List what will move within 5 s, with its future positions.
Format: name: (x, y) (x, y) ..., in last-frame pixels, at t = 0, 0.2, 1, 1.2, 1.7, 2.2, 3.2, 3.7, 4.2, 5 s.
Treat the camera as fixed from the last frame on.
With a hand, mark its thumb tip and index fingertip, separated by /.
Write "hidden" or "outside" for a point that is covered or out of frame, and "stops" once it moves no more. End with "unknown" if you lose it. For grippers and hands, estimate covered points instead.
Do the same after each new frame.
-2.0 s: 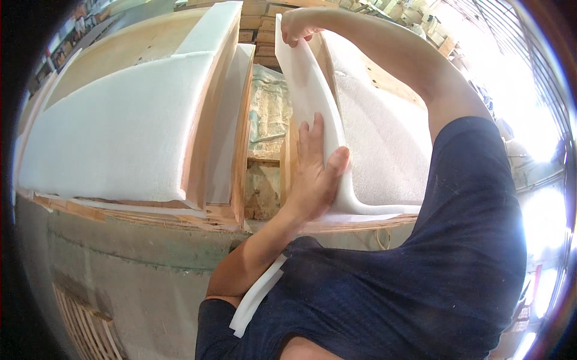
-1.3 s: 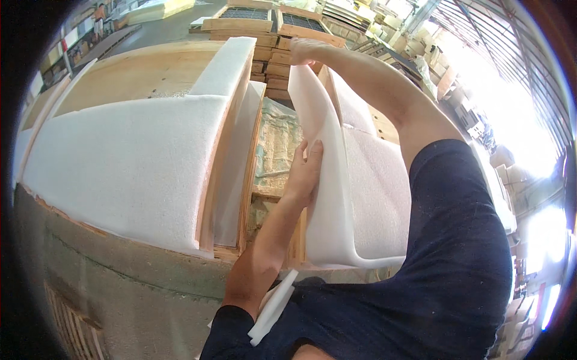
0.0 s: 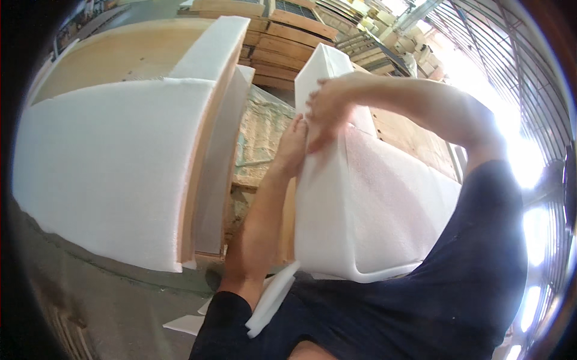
white foam strip: (321, 184) (315, 183) (334, 158) (336, 169) (324, 164) (370, 237) (298, 260) stops
white foam strip: (270, 300) (273, 298) (269, 301) (264, 304) (221, 323) (224, 358) hidden (84, 351) hidden hidden
white foam strip: hidden hidden hidden hidden (227, 330) outside outside hidden hidden hidden
left hand: (300, 119)/(304, 114) (290, 121)/(292, 113) (300, 129)/(300, 120) (304, 138)/(303, 129) (304, 173)/(300, 158) (340, 249)/(311, 198) (149, 267)/(164, 251) unknown
right hand: (310, 154)/(315, 119) (278, 153)/(290, 133) (296, 71)/(297, 62) (300, 101)/(305, 88) (330, 287)/(331, 222) (376, 279)/(370, 273) unknown

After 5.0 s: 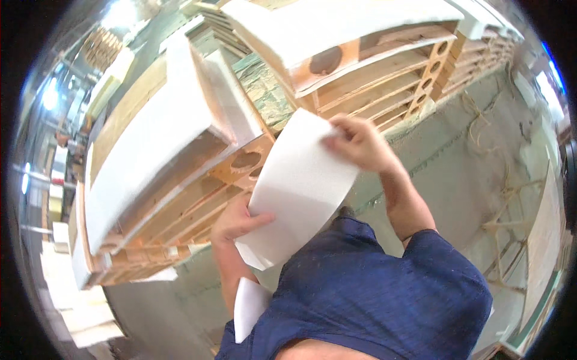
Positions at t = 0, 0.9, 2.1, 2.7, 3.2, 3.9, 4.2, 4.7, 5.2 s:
white foam strip: (296, 189) (291, 102) (273, 118) (268, 134) (270, 110) (197, 163) (241, 72) (253, 66) (272, 60)
white foam strip: (250, 308) (308, 252) (282, 269) (278, 274) (300, 292) (323, 250) (314, 235) (301, 231) (311, 205)
left hand: (272, 217)/(271, 202) (268, 127)/(257, 110) (264, 95)/(244, 111) (261, 116)/(242, 121) (235, 210)/(221, 205) (273, 146)/(242, 134) (234, 80)/(204, 81) (246, 88)/(245, 88) (265, 62)/(262, 76)
right hand: (324, 143)/(323, 134) (352, 59)/(356, 54) (322, 89)/(331, 87) (304, 97)/(314, 92) (271, 196)/(248, 184) (268, 163)/(229, 129) (168, 24)/outside outside (221, 29)/(201, 29)

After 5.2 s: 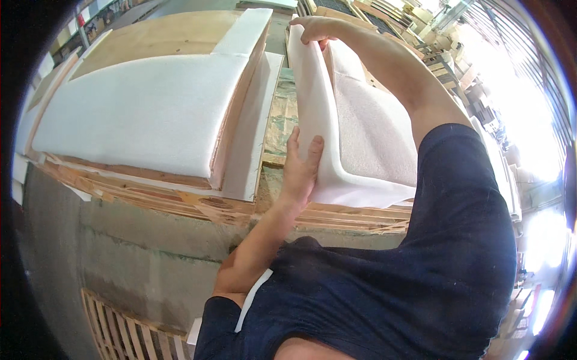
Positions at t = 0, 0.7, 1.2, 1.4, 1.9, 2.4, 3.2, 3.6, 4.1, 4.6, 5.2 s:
white foam strip: (319, 121) (325, 104) (332, 135) (325, 129) (328, 125) (325, 125) (324, 144) (323, 118) (323, 150) (308, 143) (308, 143)
white foam strip: (252, 297) (254, 284) (268, 271) (275, 273) (291, 269) (288, 266) (260, 286) (227, 299) (263, 321) outside (114, 331)
left hand: (316, 135)/(297, 131) (347, 130)/(323, 113) (332, 88)/(322, 86) (316, 89)/(319, 96) (313, 100)/(313, 101) (311, 100)/(310, 101) (309, 132)/(309, 119) (319, 180)/(316, 156) (333, 181)/(302, 145) (230, 221)/(230, 209) (129, 353)/(125, 343)
right hand: (306, 42)/(290, 23) (317, 47)/(306, 39) (321, 49)/(315, 41) (295, 35)/(297, 29) (318, 27)/(319, 23) (318, 29)/(311, 27) (322, 162)/(324, 133) (336, 193)/(334, 183) (376, 190)/(368, 188) outside (84, 280)/(90, 278)

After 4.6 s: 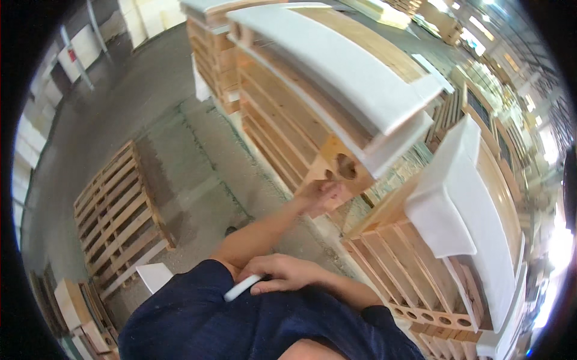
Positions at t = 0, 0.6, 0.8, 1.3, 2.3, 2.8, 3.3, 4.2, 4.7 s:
white foam strip: (242, 287) (154, 169) (146, 138) (172, 55) (209, 28) (219, 27) (209, 25) (215, 29) (209, 29)
left hand: (339, 186)/(338, 183) (140, 194)/(144, 189) (136, 154)/(139, 149) (163, 57)/(166, 54) (209, 22)/(217, 19) (211, 21)/(219, 19) (211, 21)/(212, 21) (217, 21)/(219, 22) (191, 34)/(197, 30)
right hand: (255, 294)/(241, 281) (186, 117)/(189, 123) (192, 97)/(196, 95) (227, 60)/(236, 59) (252, 41)/(257, 41) (253, 43)/(260, 40) (244, 30)/(253, 34) (237, 48)/(241, 55) (221, 41)/(227, 45)

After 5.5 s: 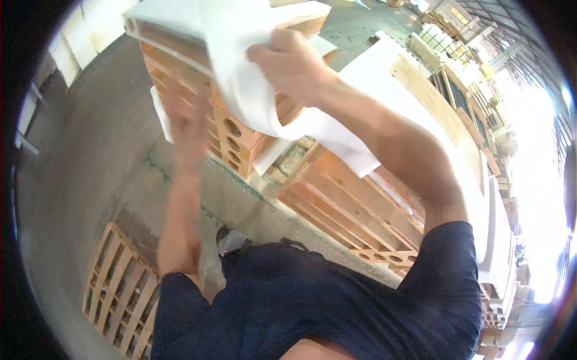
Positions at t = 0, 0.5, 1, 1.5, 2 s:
white foam strip: (248, 85) (304, 87) (340, 85) (348, 87) (351, 102)
left hand: (198, 87)/(178, 68) (299, 61)/(303, 63) (332, 72)/(333, 77) (345, 82)/(346, 82) (357, 58)/(357, 65)
right hand: (254, 55)/(262, 70) (352, 22)/(361, 20) (354, 47)/(348, 45) (364, 53)/(360, 49) (357, 35)/(364, 36)

